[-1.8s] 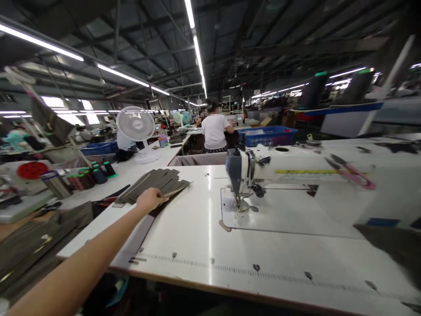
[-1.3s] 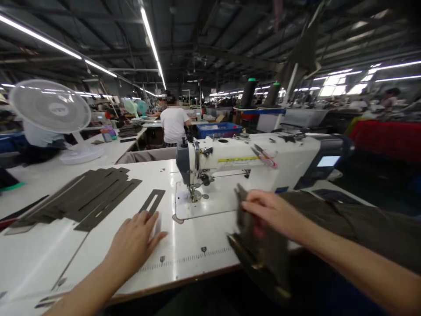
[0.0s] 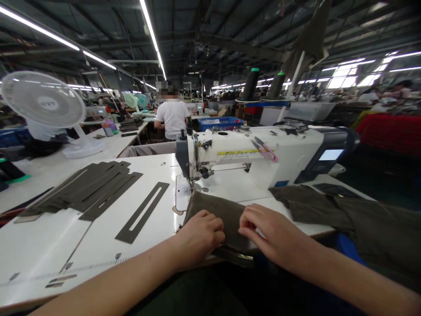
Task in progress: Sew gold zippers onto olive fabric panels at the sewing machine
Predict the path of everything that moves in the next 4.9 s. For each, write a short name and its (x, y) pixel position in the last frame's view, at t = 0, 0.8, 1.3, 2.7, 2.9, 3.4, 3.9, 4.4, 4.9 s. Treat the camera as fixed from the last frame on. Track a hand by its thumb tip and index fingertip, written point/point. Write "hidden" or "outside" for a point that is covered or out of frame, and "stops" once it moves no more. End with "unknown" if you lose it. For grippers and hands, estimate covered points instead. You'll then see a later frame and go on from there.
olive fabric panel with gold zipper: (222, 223) (280, 232) (228, 231) (226, 220) (225, 221) (226, 223) (229, 221) (230, 209) (231, 213)
olive slotted zipper facing strip: (143, 212) (143, 212) (143, 212) (149, 238) (149, 243) (150, 235) (200, 231) (198, 217) (200, 222)
left hand: (225, 249)/(221, 246) (224, 202)/(226, 208) (203, 255)/(201, 209) (150, 282)/(159, 229) (137, 281)/(163, 237) (153, 213)/(165, 206) (192, 210)/(200, 206) (192, 212)/(201, 203) (193, 212)/(201, 207)
right hand: (242, 233)/(244, 239) (289, 198)/(280, 187) (208, 200)/(216, 196) (207, 213)/(200, 202) (208, 213)/(199, 201) (206, 216)/(200, 203) (208, 215)/(198, 202) (201, 210)/(195, 194) (206, 218)/(197, 203)

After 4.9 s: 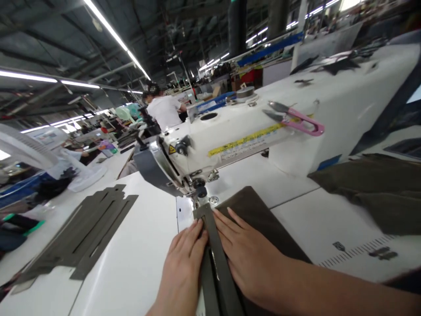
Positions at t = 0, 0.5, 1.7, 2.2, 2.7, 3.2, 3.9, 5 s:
olive fabric panel with gold zipper: (258, 239) (243, 221) (238, 216) (240, 217) (235, 225) (235, 219) (228, 201) (227, 202)
olive slotted zipper facing strip: (214, 263) (207, 246) (205, 239) (207, 240) (200, 239) (200, 234) (198, 208) (195, 208)
left hand: (199, 250)/(210, 236) (196, 231)/(204, 218) (197, 226)/(203, 216) (197, 223)/(203, 213) (191, 238)/(203, 225) (199, 243)/(208, 233) (194, 219)/(202, 217) (200, 234)/(204, 239)
right hand: (222, 257)/(204, 231) (218, 235)/(195, 216) (217, 233)/(197, 213) (213, 230)/(197, 213) (215, 280)/(209, 275) (218, 266)/(208, 269) (205, 234)/(203, 240) (206, 204)/(208, 209)

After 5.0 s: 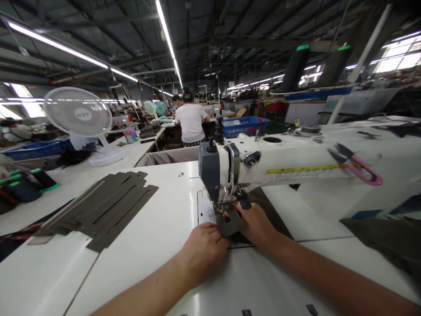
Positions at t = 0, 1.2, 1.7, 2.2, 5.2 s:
olive fabric panel with gold zipper: (258, 218) (257, 211) (254, 202) (251, 202) (269, 246)
olive slotted zipper facing strip: (226, 214) (229, 215) (226, 209) (225, 210) (250, 212)
left hand: (230, 241)/(228, 248) (226, 233)/(231, 234) (221, 219)/(224, 222) (220, 218)/(223, 221) (220, 224)/(225, 220)
right hand: (232, 214)/(232, 220) (237, 230)/(231, 236) (235, 213)/(229, 220) (234, 211)/(227, 218) unknown

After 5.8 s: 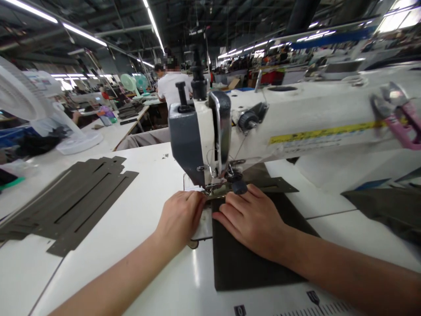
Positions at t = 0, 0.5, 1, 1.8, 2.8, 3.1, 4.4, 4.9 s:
olive fabric panel with gold zipper: (258, 233) (256, 234) (259, 232) (254, 225) (224, 257) (223, 276) (269, 248) (275, 244)
olive slotted zipper facing strip: (249, 190) (247, 191) (253, 191) (251, 187) (248, 246) (248, 256) (230, 258) (235, 256)
left hand: (203, 199)/(203, 203) (207, 213)/(213, 205) (211, 212)/(212, 209) (208, 206)/(209, 208) (203, 238)/(214, 235) (216, 233)/(223, 232) (207, 233)/(218, 223) (209, 229)/(215, 229)
right hand: (218, 207)/(222, 207) (217, 216)/(219, 217) (222, 210)/(213, 199) (219, 205)/(212, 199) (248, 228)/(252, 243) (237, 234)/(248, 257) unknown

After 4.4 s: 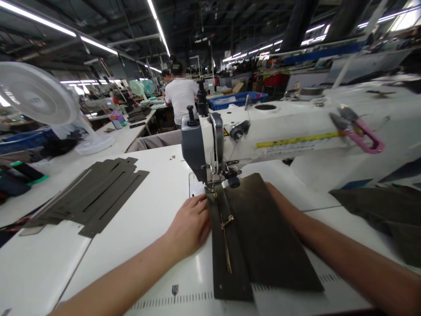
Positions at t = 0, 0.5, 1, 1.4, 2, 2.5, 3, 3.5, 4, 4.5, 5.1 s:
olive fabric panel with gold zipper: (260, 233) (267, 232) (258, 231) (259, 230) (252, 214) (254, 221) (253, 215) (247, 201) (243, 196) stops
olive slotted zipper facing strip: (228, 241) (232, 242) (226, 243) (228, 243) (226, 227) (221, 226) (220, 219) (216, 205) (219, 205) (218, 204) (217, 199)
left hand: (209, 221)/(219, 214) (211, 219)/(216, 219) (210, 215)/(220, 208) (213, 215)/(221, 209) (210, 212)/(218, 205) (209, 225)/(221, 219) (210, 222)/(220, 218) (208, 206)/(217, 203) (203, 209)/(213, 204) (207, 210)/(217, 202) (211, 218)/(219, 214)

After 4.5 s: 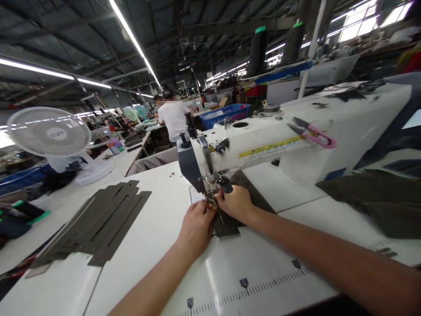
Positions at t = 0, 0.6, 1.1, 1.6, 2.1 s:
olive fabric panel with gold zipper: (242, 202) (242, 200) (238, 193) (238, 195) (236, 189)
olive slotted zipper facing strip: (220, 212) (218, 207) (216, 202) (217, 203) (214, 198)
left hand: (211, 219)/(219, 211) (215, 226)/(222, 221) (213, 220)/(219, 211) (214, 219)/(217, 219) (211, 211)/(215, 210)
right hand: (218, 193)/(220, 197) (230, 229)/(218, 220) (222, 216)/(214, 212) (226, 219)/(218, 215) (221, 210)/(213, 207)

